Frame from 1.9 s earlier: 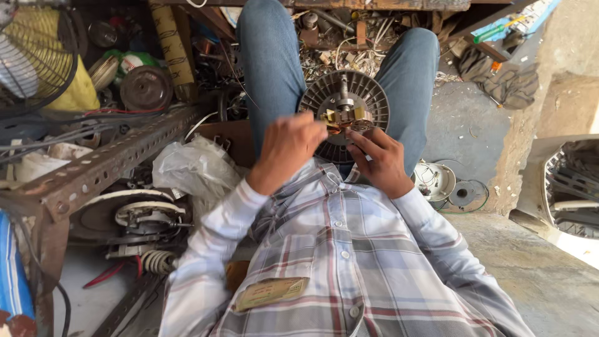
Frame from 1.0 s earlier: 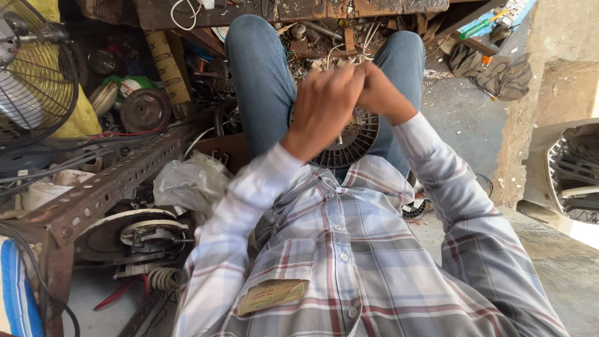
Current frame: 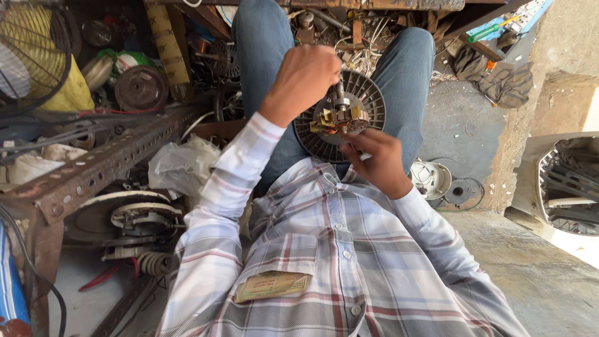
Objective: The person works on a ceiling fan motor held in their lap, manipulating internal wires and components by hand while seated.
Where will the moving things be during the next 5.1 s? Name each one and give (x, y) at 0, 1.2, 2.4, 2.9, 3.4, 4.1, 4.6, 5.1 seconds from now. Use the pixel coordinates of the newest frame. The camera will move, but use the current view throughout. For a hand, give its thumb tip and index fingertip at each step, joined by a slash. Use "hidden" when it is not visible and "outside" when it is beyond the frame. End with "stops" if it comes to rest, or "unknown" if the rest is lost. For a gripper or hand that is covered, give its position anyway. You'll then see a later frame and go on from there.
fan motor stator with steel shaft: (341, 118) (341, 112) (358, 154) (346, 139) (330, 111) (330, 111) (337, 115) (337, 113)
thin copper winding wire: (339, 94) (332, 121) (355, 116) (354, 93) (330, 68) (332, 128) (330, 107) (351, 75)
left hand: (337, 78)/(330, 77) (321, 111)/(313, 119) (363, 73)/(354, 66) (363, 57)/(353, 51) (331, 38)/(321, 35) (326, 155)/(324, 155) (331, 89)/(318, 94) (354, 60)/(345, 65)
right hand: (345, 148)/(346, 138) (344, 146)/(343, 129) (394, 157)/(382, 138) (348, 116)/(353, 111) (330, 86)/(331, 87) (344, 93)/(342, 87) (339, 148)/(339, 126) (339, 91)/(334, 86)

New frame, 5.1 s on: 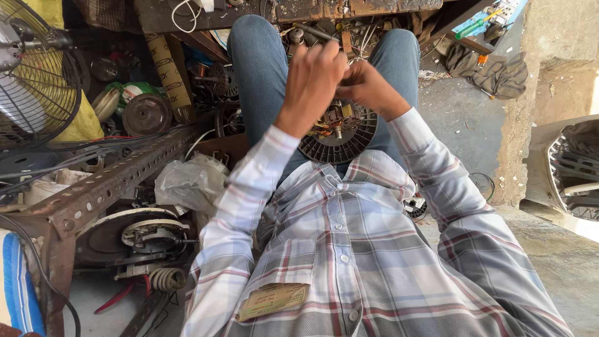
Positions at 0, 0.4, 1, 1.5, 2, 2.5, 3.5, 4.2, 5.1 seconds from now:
thin copper winding wire: (343, 77) (339, 130) (321, 107) (338, 78) (334, 140) (323, 123) (337, 128) (332, 94) (326, 135)
left hand: (343, 62)/(335, 68) (337, 158)/(338, 152) (314, 92)/(308, 96) (336, 51)/(332, 60) (333, 165)/(332, 155) (322, 110)/(315, 106) (342, 158)/(333, 156) (333, 74)/(323, 78) (330, 155)/(327, 146)
right hand: (332, 94)/(327, 90) (344, 98)/(345, 94) (334, 149)/(330, 128) (331, 94)/(328, 91) (346, 113)/(344, 102) (335, 155)/(333, 133) (349, 102)/(343, 98) (343, 136)/(347, 129) (349, 128)/(339, 118)

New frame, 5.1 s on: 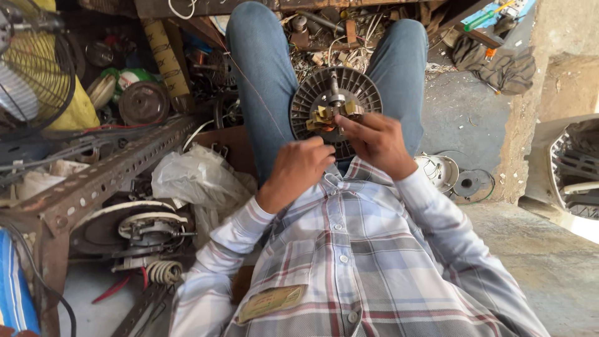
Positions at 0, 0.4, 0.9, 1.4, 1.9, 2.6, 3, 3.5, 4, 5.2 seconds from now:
thin copper winding wire: (329, 139) (318, 123) (337, 84) (345, 127) (328, 125) (355, 89) (331, 136) (334, 93) (352, 104) (353, 82)
left hand: (333, 159)/(330, 150) (313, 104)/(307, 107) (341, 71)/(330, 71) (348, 159)/(345, 146) (323, 109)/(310, 120) (346, 106)/(342, 109) (332, 157)/(330, 150) (334, 70)/(328, 71) (350, 115)/(346, 117) (352, 59)/(345, 66)
right hand: (353, 132)/(344, 122) (342, 150)/(336, 132) (343, 83)/(342, 79) (350, 99)/(349, 96) (340, 153)/(336, 132) (350, 97)/(346, 95) (346, 136)/(339, 127) (357, 121)/(370, 126) (354, 93)/(350, 91) (344, 86)/(340, 82)

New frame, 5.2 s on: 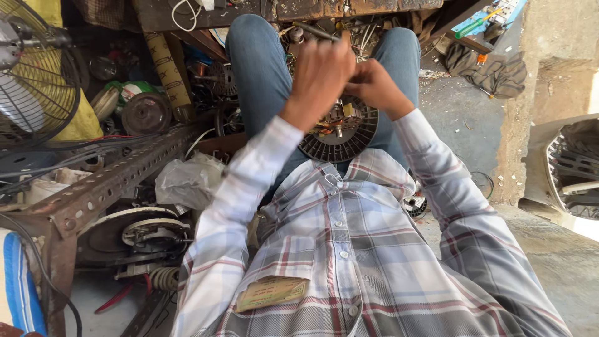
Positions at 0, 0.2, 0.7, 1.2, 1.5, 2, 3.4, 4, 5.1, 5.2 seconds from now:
thin copper winding wire: (348, 82) (346, 112) (324, 121) (336, 91) (349, 87) (327, 135) (319, 131) (327, 96) (297, 102) (298, 118)
left hand: (346, 60)/(340, 67) (345, 128)/(341, 134) (323, 110)/(307, 119) (333, 68)/(325, 67) (342, 78)/(337, 85) (331, 154)/(322, 152) (315, 146)/(309, 150) (324, 78)/(313, 81) (289, 88)/(274, 94) (286, 109)/(271, 114)
right hand: (340, 87)/(336, 83) (347, 98)/(346, 92) (340, 149)/(334, 130) (361, 98)/(369, 104) (341, 95)/(335, 90) (348, 136)/(337, 123) (343, 137)/(332, 123) (338, 137)/(340, 127) (336, 128)/(341, 126) (339, 127)/(342, 125)

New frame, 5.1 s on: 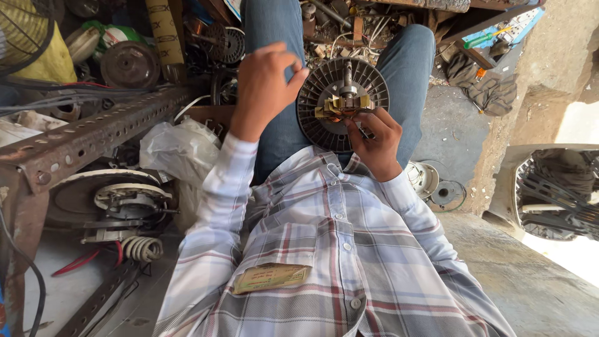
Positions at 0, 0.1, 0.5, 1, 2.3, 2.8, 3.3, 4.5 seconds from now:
fan motor stator with steel shaft: (346, 106) (346, 106) (348, 101) (348, 104) (351, 107) (350, 107) (352, 109) (336, 93)
thin copper winding wire: (316, 86) (316, 103) (319, 113) (322, 121) (340, 125) (337, 128) (341, 122) hidden
left hand: (310, 69)/(294, 72) (305, 90)/(289, 93) (315, 113)/(301, 115) (315, 122)/(305, 117) (338, 134)/(332, 131) (330, 119)/(321, 121) (350, 103)/(341, 97) unknown
right hand: (349, 120)/(355, 119) (351, 120)/(356, 118) (331, 108)/(328, 99) (343, 121)/(339, 118) (349, 126)/(349, 125) (348, 145)/(349, 144) (339, 140)/(348, 121) (341, 103)/(341, 84)

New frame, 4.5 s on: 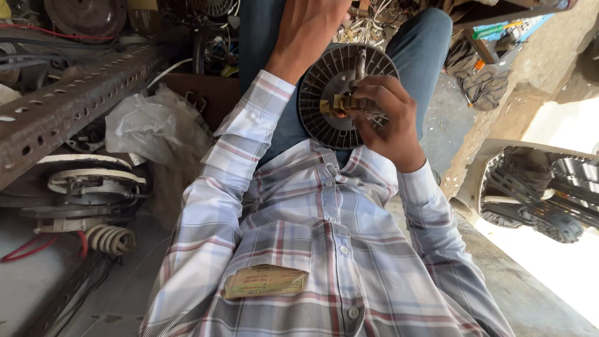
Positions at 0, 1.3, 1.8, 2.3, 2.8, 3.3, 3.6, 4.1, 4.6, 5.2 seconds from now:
fan motor stator with steel shaft: (350, 103) (365, 102) (365, 103) (367, 105) (371, 111) (373, 114) (368, 109) (358, 102) stops
thin copper winding wire: hidden hidden hidden hidden hidden hidden (344, 118) (344, 118) (369, 81) (368, 67)
right hand: (353, 113)/(356, 93) (360, 110)/(367, 99) (365, 107)/(371, 98) (363, 109)/(369, 97) (392, 115)/(389, 88) (379, 120)/(383, 96) (404, 113)/(414, 91) (378, 110)/(391, 85) (378, 112)/(377, 113) (359, 72)/(354, 66)

